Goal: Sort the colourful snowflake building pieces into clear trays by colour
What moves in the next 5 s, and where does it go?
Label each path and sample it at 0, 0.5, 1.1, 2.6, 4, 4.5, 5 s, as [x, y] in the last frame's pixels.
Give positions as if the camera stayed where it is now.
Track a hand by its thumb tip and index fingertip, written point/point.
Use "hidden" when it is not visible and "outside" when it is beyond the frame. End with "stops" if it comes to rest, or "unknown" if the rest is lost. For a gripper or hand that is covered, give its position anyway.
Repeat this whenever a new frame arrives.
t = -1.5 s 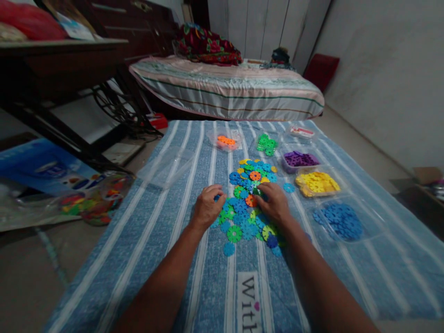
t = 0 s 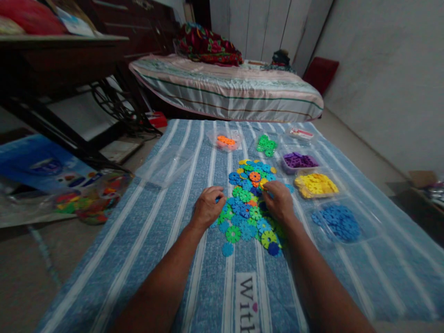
left hand: [224, 197]/[225, 201] [224, 197]/[225, 200] [224, 197]/[225, 200] [225, 197]/[225, 200] [224, 197]/[225, 200] [225, 197]/[225, 200] [234, 200]/[235, 193]
right hand: [263, 191]/[259, 189] [262, 189]/[265, 187] [264, 188]/[262, 190] [265, 189]/[263, 192] [252, 197]/[250, 190] [246, 205]/[246, 210] [237, 211]/[235, 200]

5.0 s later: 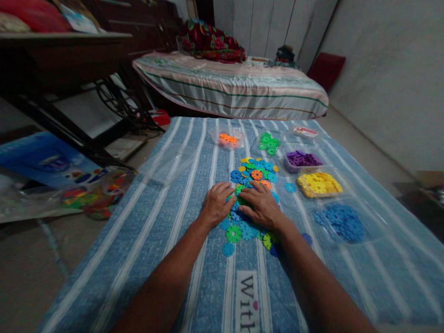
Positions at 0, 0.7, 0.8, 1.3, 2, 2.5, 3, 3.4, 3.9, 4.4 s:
yellow snowflake piece: hidden [239, 187] [239, 187] [237, 191] [240, 184] [275, 178] hidden hidden hidden hidden
yellow snowflake piece: hidden hidden hidden hidden hidden hidden hidden [230, 199] [229, 199] [243, 196]
left hand: [235, 197]/[236, 191] [239, 201]/[241, 189] [239, 200]/[241, 189] [241, 195]/[239, 187] [240, 185]/[241, 188] [241, 186]/[242, 187] [231, 202]/[230, 198] [222, 202]/[226, 201] [227, 201]/[228, 200] [241, 198]/[238, 201]
right hand: [238, 209]/[237, 198] [241, 205]/[240, 201] [241, 204]/[242, 204] [247, 199]/[249, 203] [256, 193]/[253, 190] [278, 180]/[277, 184] [267, 184]/[265, 186] [236, 217]/[235, 212] [237, 212]/[238, 213] [246, 199]/[243, 201]

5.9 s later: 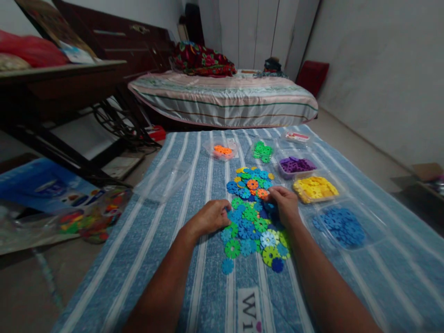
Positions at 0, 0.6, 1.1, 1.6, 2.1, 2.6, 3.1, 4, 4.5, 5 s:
yellow snowflake piece: hidden hidden hidden [235, 187] [252, 191] [265, 186] hidden hidden hidden hidden
left hand: [227, 223]/[231, 215] [233, 201]/[235, 199] [241, 188]/[237, 189] [235, 191]/[236, 187] [252, 193]/[255, 187] [249, 194]/[251, 190] [228, 182]/[230, 182] [237, 176]/[235, 178] [291, 170]/[293, 170] [268, 175]/[268, 177]
right hand: [268, 188]/[268, 192] [268, 187]/[266, 192] [266, 186]/[265, 191] [266, 186]/[264, 192] [258, 194]/[256, 192] [268, 187]/[267, 190] [268, 184]/[265, 186] [265, 183]/[262, 187] [260, 187]/[260, 193] [258, 187]/[257, 193]

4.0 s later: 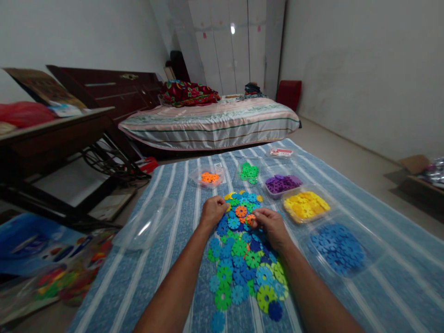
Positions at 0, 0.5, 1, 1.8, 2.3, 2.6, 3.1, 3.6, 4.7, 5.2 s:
yellow snowflake piece: hidden hidden hidden hidden hidden hidden [227, 196] [256, 191] hidden hidden
left hand: [227, 205]/[225, 208] [278, 194]/[281, 193] [259, 199]/[260, 200] [257, 199]/[258, 201] [275, 195]/[277, 197] [232, 194]/[235, 195] [226, 201]/[225, 199] [254, 195]/[253, 194] [243, 206]/[245, 204] [234, 198]/[231, 198]
right hand: [253, 212]/[252, 216] [249, 217]/[251, 222] [247, 217]/[248, 224] [247, 217]/[247, 222] [247, 220]/[249, 226] [247, 218]/[246, 224] stops

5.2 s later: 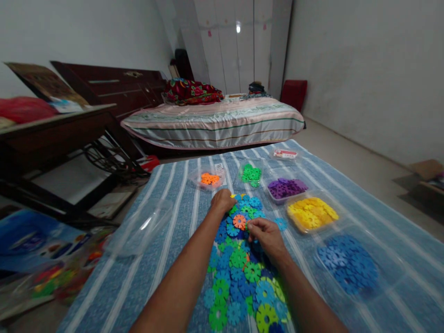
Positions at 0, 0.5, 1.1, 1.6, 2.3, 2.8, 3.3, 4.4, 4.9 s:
left hand: [235, 202]/[232, 201] [226, 196]/[226, 198] [252, 195]/[255, 197] [242, 199]/[243, 198] [243, 203]/[242, 200] [242, 205]/[239, 202] [237, 203]/[233, 204] [245, 217]/[248, 210] [225, 238]/[225, 225]
right hand: [247, 224]/[247, 231] [247, 224]/[246, 231] [247, 223]/[246, 230] [247, 223]/[246, 229] [247, 223]/[246, 229] [247, 224]/[246, 229] [247, 224]/[246, 229] [248, 224]/[247, 231] [259, 219]/[258, 229]

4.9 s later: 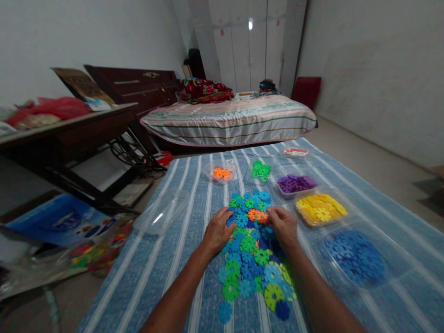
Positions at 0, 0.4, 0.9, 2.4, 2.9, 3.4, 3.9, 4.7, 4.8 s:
orange snowflake piece: [231, 236] [231, 236] [224, 237] [219, 247] [218, 213] [223, 180] hidden hidden hidden
left hand: [235, 225]/[235, 214] [228, 226]/[229, 223] [224, 240]/[223, 234] [220, 247]/[215, 247] [219, 207]/[215, 213] [224, 179]/[222, 180] [248, 217]/[251, 217] [253, 222]/[254, 217] [254, 222]/[254, 217]
right hand: [268, 208]/[267, 217] [271, 214]/[270, 212] [273, 216]/[273, 215] [264, 218]/[263, 222] stops

